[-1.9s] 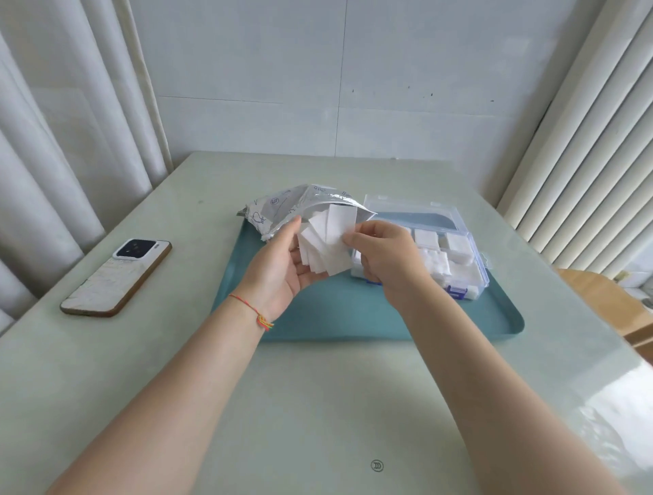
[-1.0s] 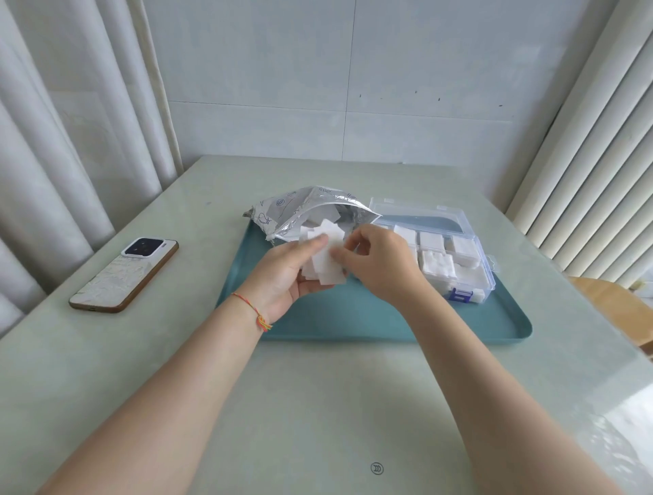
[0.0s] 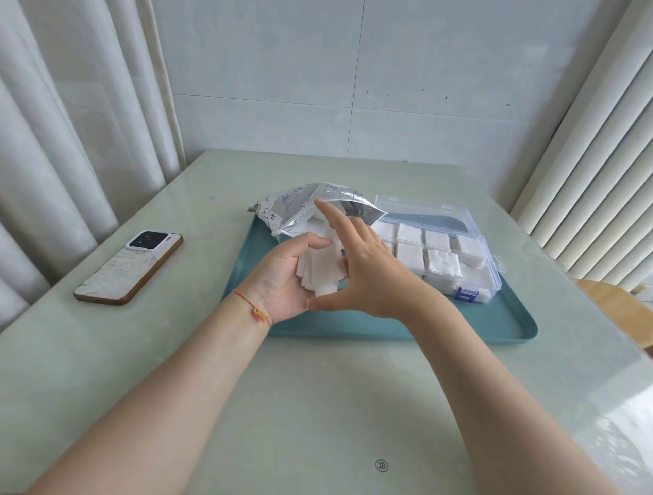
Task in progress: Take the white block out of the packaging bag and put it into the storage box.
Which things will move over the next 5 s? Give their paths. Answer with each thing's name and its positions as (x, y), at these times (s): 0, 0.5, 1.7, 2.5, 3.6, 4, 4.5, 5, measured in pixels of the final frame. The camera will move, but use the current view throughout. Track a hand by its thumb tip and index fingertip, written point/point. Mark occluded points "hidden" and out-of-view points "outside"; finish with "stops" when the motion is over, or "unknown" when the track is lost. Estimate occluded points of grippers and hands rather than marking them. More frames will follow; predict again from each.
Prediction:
stack of white cotton pads: (321, 267) (317, 269) (318, 267) (320, 264) (322, 270) (318, 275) (339, 272) (309, 267)
left hand: (334, 243)/(354, 240) (322, 215)/(346, 237) (333, 224)/(348, 237) (326, 213)/(349, 238) (342, 246)/(358, 242) (348, 266)/(357, 256) (363, 290)/(372, 266) (341, 238)/(343, 237)
right hand: (310, 304)/(318, 200) (311, 309)/(315, 202) (303, 308)/(318, 197) (301, 297)/(317, 208) (304, 307)/(321, 193) (308, 266)/(321, 211) (336, 232)/(328, 235) (321, 233)/(328, 215)

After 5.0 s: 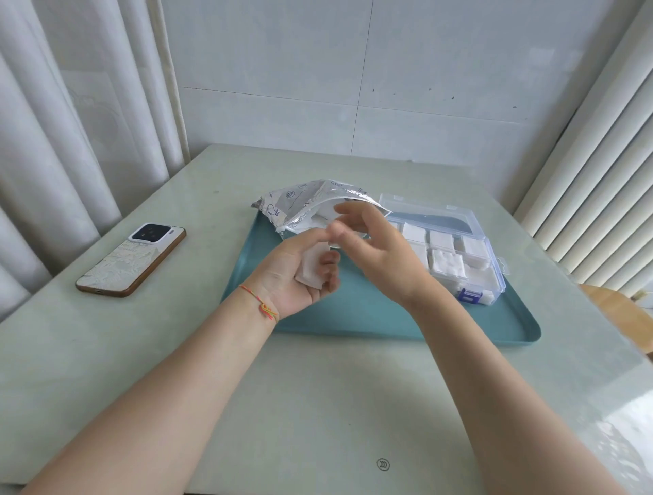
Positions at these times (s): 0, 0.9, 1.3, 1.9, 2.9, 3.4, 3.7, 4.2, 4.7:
stack of white cotton pads: (313, 264) (320, 259) (323, 259) (325, 262) (327, 268) (329, 274) (325, 265) (325, 256) (328, 253)
left hand: (347, 235)/(348, 235) (318, 213)/(353, 243) (314, 215)/(348, 244) (340, 223)/(360, 236) (310, 207)/(361, 248) (321, 209)/(365, 253) (343, 236)/(360, 243) (337, 240)/(335, 234) (326, 219)/(347, 237)
right hand: (327, 230)/(334, 212) (313, 285)/(323, 195) (313, 277)/(317, 211) (314, 288)/(324, 202) (322, 259)/(327, 209) (339, 254)/(332, 250) (348, 245)/(340, 243) (345, 232)/(352, 234) (337, 244)/(338, 252)

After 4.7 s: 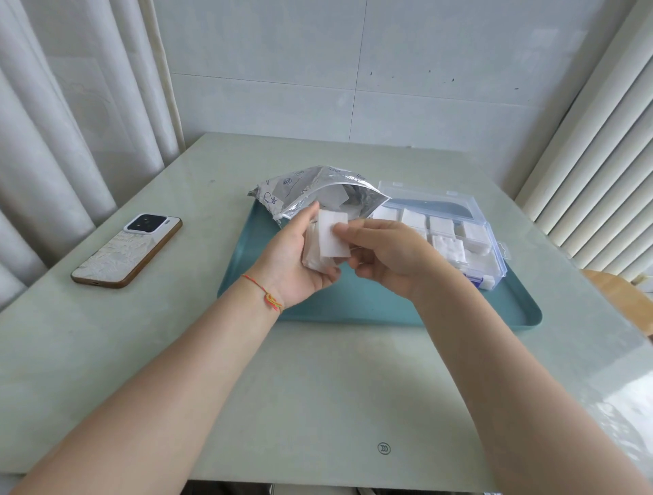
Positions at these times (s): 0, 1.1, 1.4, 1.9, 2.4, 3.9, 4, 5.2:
stack of white cotton pads: (326, 240) (328, 255) (389, 235) (484, 204) (482, 254) hidden hidden hidden
left hand: (324, 205)/(346, 223) (358, 229)/(358, 227) (412, 218)/(421, 207) (499, 239)/(490, 208) (478, 273)/(471, 238) (301, 202)/(304, 197) (298, 200)/(306, 191) (301, 199)/(314, 187)
right hand: (335, 230)/(336, 239) (313, 278)/(321, 194) (362, 243)/(361, 155) (499, 197)/(493, 201) (491, 239)/(476, 243) (357, 210)/(342, 205) (349, 213)/(349, 204) (354, 217)/(350, 211)

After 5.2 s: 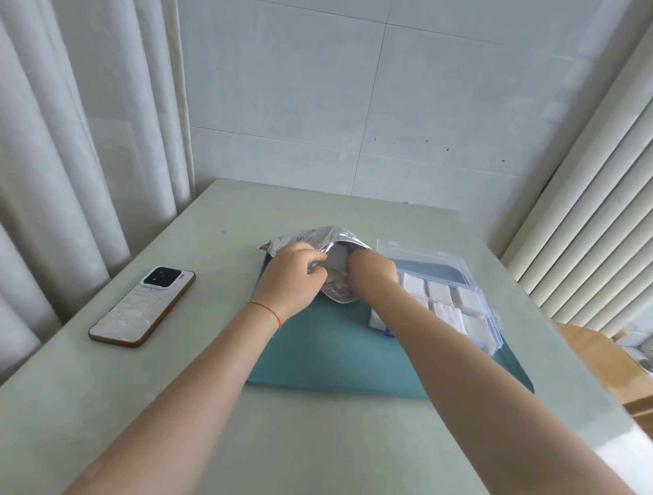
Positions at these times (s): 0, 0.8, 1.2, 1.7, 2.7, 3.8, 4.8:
white cotton pad: hidden (397, 273) (487, 306) (492, 329) (485, 332) hidden hidden
white cotton pad: hidden (320, 330) (320, 330) (320, 330) (319, 331) (479, 322) (481, 327)
left hand: (313, 266)/(325, 254) (382, 266)/(377, 277) (456, 302)/(454, 314) (458, 319)/(468, 322) (323, 299)/(319, 312) (462, 315)/(465, 322) (478, 330)/(482, 334)
right hand: (358, 279)/(355, 272) (391, 260)/(388, 260) (481, 288)/(478, 286) (487, 310)/(481, 310) (326, 315)/(331, 315) (488, 314)/(488, 312) (483, 305)/(480, 301)

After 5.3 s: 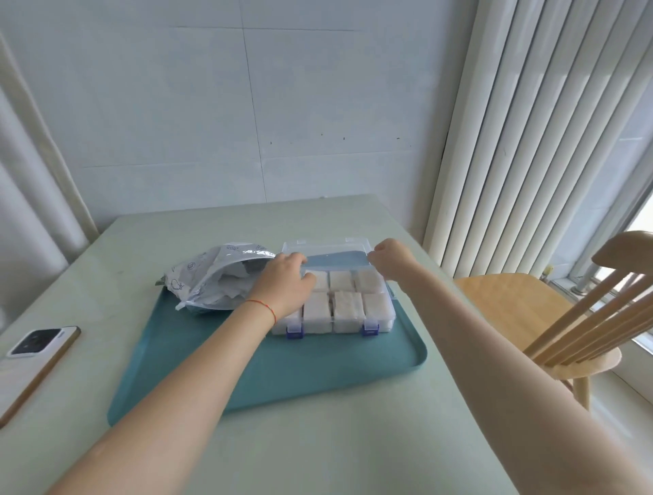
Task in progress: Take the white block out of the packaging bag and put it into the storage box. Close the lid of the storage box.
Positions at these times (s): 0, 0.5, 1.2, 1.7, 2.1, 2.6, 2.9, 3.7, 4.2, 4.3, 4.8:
silver foil packaging bag: (217, 277) (217, 277) (217, 277) (217, 277) (201, 292) (208, 274) (191, 275) (179, 283) stops
clear plastic storage box with hinged lid: (332, 296) (318, 291) (331, 288) (329, 295) (336, 295) (336, 297) (338, 295) (332, 296) (325, 291) stops
left hand: (307, 272)/(304, 259) (300, 255)/(288, 249) (272, 230)/(281, 250) (277, 283)/(277, 279) (280, 294)/(272, 269) (264, 290)/(249, 262) (244, 297)/(234, 262) (316, 325)/(305, 307) (301, 324)/(297, 294) (300, 322)/(295, 293) (290, 315)/(278, 313)
right hand: (377, 261)/(378, 263) (377, 264)/(375, 263) (392, 233)/(372, 236) (335, 279)/(336, 267) (337, 292)/(331, 278) (308, 340)/(313, 277) (283, 274)/(284, 261) (334, 307)/(350, 283) (350, 326)/(342, 289) (346, 327)/(342, 290) (358, 315)/(346, 280)

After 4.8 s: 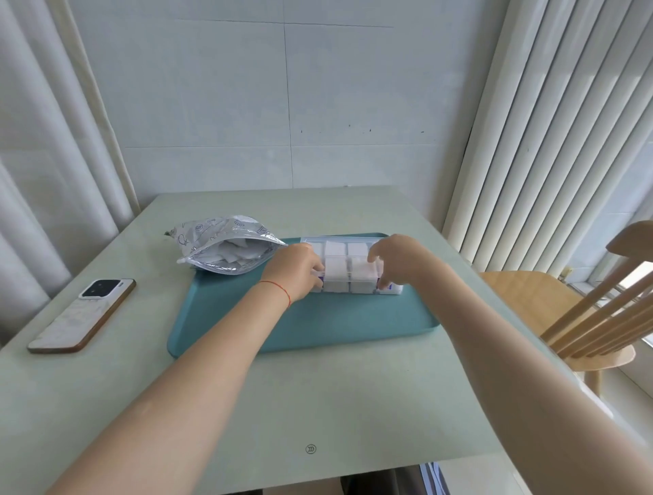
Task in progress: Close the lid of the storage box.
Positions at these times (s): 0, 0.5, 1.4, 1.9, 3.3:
silver foil packaging bag: (225, 244) (229, 238) (251, 207) (263, 206) (235, 201)
left hand: (318, 280)/(308, 277) (234, 248)/(234, 229) (209, 210)/(210, 206) (224, 205)/(230, 221) (252, 220)/(257, 224)
right hand: (380, 284)/(369, 254) (316, 246)/(314, 229) (302, 202)/(298, 191) (240, 205)/(233, 202) (306, 209)/(306, 217)

